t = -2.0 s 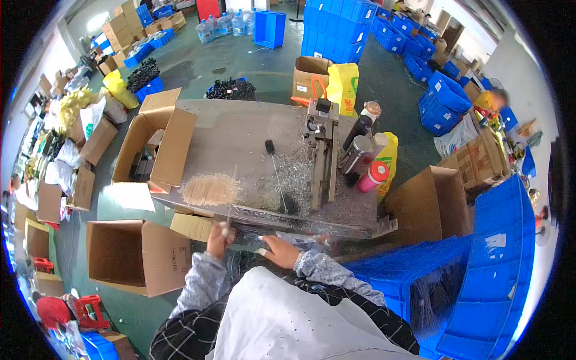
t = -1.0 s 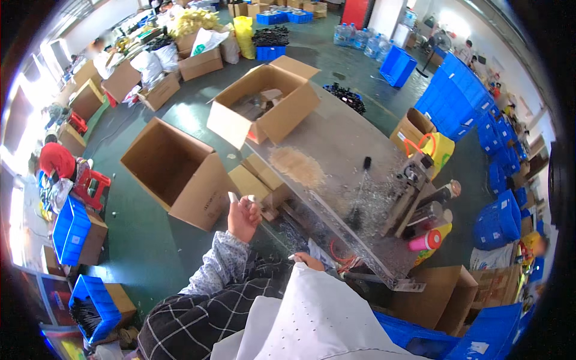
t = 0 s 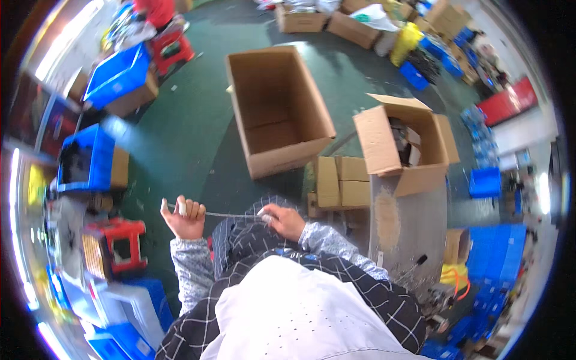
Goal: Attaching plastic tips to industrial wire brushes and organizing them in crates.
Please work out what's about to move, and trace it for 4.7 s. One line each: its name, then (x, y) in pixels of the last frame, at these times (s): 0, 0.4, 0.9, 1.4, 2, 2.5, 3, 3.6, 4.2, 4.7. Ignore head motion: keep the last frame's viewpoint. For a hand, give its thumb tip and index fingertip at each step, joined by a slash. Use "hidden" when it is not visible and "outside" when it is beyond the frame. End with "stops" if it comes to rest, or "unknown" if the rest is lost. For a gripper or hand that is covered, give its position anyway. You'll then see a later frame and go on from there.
long twisted metal wire rod: (220, 215) (209, 197) (196, 136) (143, 165) (81, 213) (54, 241) (82, 274) (113, 319) hidden outside
left hand: (164, 198)/(181, 212) (152, 188)/(177, 203) (138, 197)/(150, 179) (138, 252)/(140, 245) (132, 309)/(130, 305) (130, 333)/(130, 331) (138, 347)/(139, 346) outside outside outside
right hand: (266, 219)/(265, 214) (260, 194)/(257, 193) (239, 158)/(237, 161) (190, 166)/(189, 166) (104, 151)/(100, 150) (63, 221)/(60, 221) (75, 256)/(71, 258) (100, 306)/(97, 312) outside outside

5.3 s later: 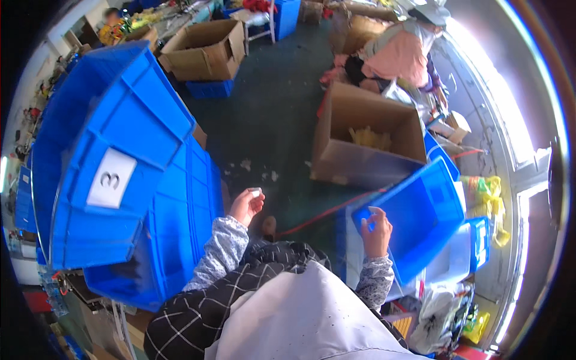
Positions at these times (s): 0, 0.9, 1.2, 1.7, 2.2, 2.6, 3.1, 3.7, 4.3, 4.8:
long twisted metal wire rod: (392, 192) (291, 54) (325, 87) (288, 46) (281, 23) (278, 11) (300, 8) outside outside (226, 3)
left hand: (255, 193)/(258, 191) (227, 132)/(230, 131) (265, 98)/(267, 98) (252, 71)/(254, 72) (228, 54)/(230, 55) (237, 41)/(239, 41) (246, 28)/(248, 28) (247, 12)/(248, 14) (229, 54)/(229, 55) (212, 57)/(211, 58)
right hand: (369, 221)/(377, 208) (289, 98)/(290, 88) (341, 93)/(341, 84) (304, 54)/(309, 46) (298, 50)/(303, 44) (288, 18)/(292, 13) (283, 20)/(283, 18) (271, 8)/(270, 7) outside/(254, 0) outside/(239, 1)

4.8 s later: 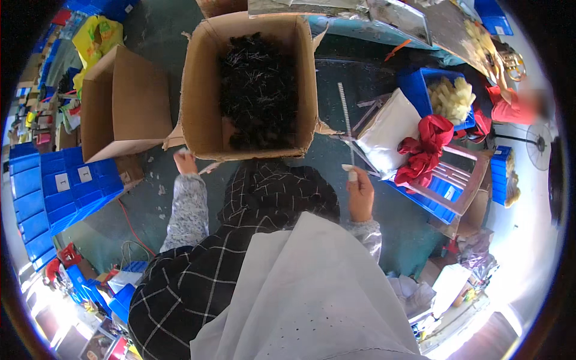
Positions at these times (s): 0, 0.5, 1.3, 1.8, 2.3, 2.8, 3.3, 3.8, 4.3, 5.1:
long twisted metal wire rod: (347, 124) (295, 117) (301, 90) (263, 71) (231, 79) (242, 64) (232, 121) (235, 49) (233, 64) (234, 91)
small black wire brush with loop handle: hidden hidden hidden (220, 78) (218, 105) (238, 82) (248, 110) (261, 22) (244, 38) (229, 54)
left hand: (187, 152)/(185, 152) (239, 126)/(240, 126) (254, 113)/(250, 116) (225, 76)/(223, 73) (232, 108)/(205, 102) (253, 133)/(236, 129) (273, 138)/(257, 136) (277, 139)/(261, 136) (274, 139)/(258, 135) (278, 136)/(263, 135)
right hand: (350, 175)/(347, 169) (325, 143)/(324, 137) (343, 92)/(340, 90) (325, 73)/(316, 60) (301, 69)/(287, 63) (303, 73)/(292, 72) (292, 97)/(280, 97) (301, 67)/(288, 62) (296, 74)/(284, 70) (300, 80)/(287, 80)

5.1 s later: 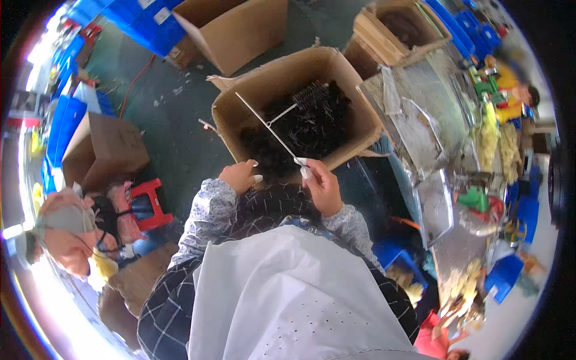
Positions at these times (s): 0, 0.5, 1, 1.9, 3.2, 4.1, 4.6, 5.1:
long twisted metal wire rod: (267, 127) (241, 182) (200, 237) (181, 357) outside outside outside outside
small black wire brush with loop handle: (297, 104) (250, 206) (237, 214) (176, 343) outside hidden hidden outside
left hand: (258, 177)/(254, 164) (272, 212)/(261, 205) (258, 249)/(246, 242) (253, 324)/(248, 324) (209, 348)/(209, 347) outside outside outside
right hand: (304, 173)/(300, 162) (293, 194)/(280, 188) (251, 245)/(241, 242) (188, 344)/(185, 346) outside outside outside outside

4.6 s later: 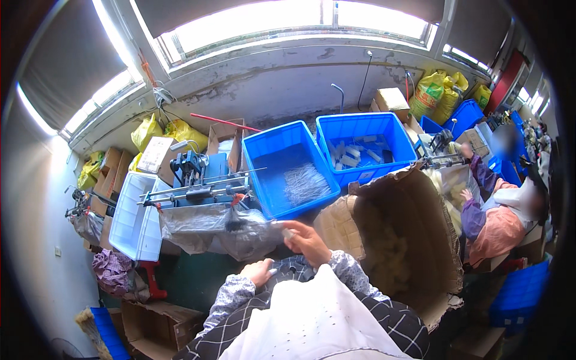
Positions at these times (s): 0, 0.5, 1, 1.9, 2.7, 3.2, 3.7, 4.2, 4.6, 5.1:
long twisted metal wire rod: (243, 222) (250, 238) (234, 210) (240, 208) (262, 192) (261, 186) (239, 215) (264, 182) (258, 180) (262, 169)
small black wire brush with loop handle: hidden (266, 234) (270, 223) (278, 203) (258, 220) (264, 218) (269, 216) (274, 213) (273, 233) (279, 213)
left hand: (273, 272)/(270, 264) (267, 259)/(264, 252) (267, 261)/(267, 253) (267, 261)/(268, 252) (271, 260)/(268, 253) (271, 261)/(268, 253) (269, 259)/(267, 252) (269, 260)/(269, 251) (270, 260)/(269, 251) (259, 239)/(258, 230)
right hand: (287, 237)/(277, 227) (282, 230)/(276, 226) (278, 233)/(271, 230) (281, 233)/(275, 229) (285, 226)/(278, 222) (288, 218)/(282, 214) (283, 232)/(276, 226) (297, 216)/(290, 212) (289, 225)/(284, 215) (294, 213)/(288, 201)

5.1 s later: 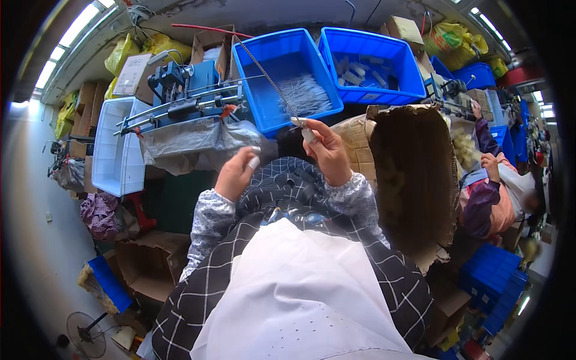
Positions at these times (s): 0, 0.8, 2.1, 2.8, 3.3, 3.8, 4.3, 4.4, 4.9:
long twisted metal wire rod: (267, 77) (246, 108) (255, 123) (230, 117) (235, 113) (228, 116) (224, 137) (221, 141) (253, 119)
small black wire brush with loop handle: (288, 134) (270, 153) (275, 139) hidden hidden (314, 135) (271, 188) (276, 182) (275, 165)
left hand: (257, 163)/(256, 152) (271, 159)/(276, 154) (270, 195)/(270, 181) (268, 194)/(267, 181) stops
right hand: (306, 136)/(300, 120) (295, 152)/(291, 147) (296, 154)/(290, 149) (288, 161)/(282, 152) (288, 162)/(283, 154) (290, 159)/(285, 152) (282, 167)/(277, 161) (284, 166)/(278, 160) (296, 149)/(296, 146)

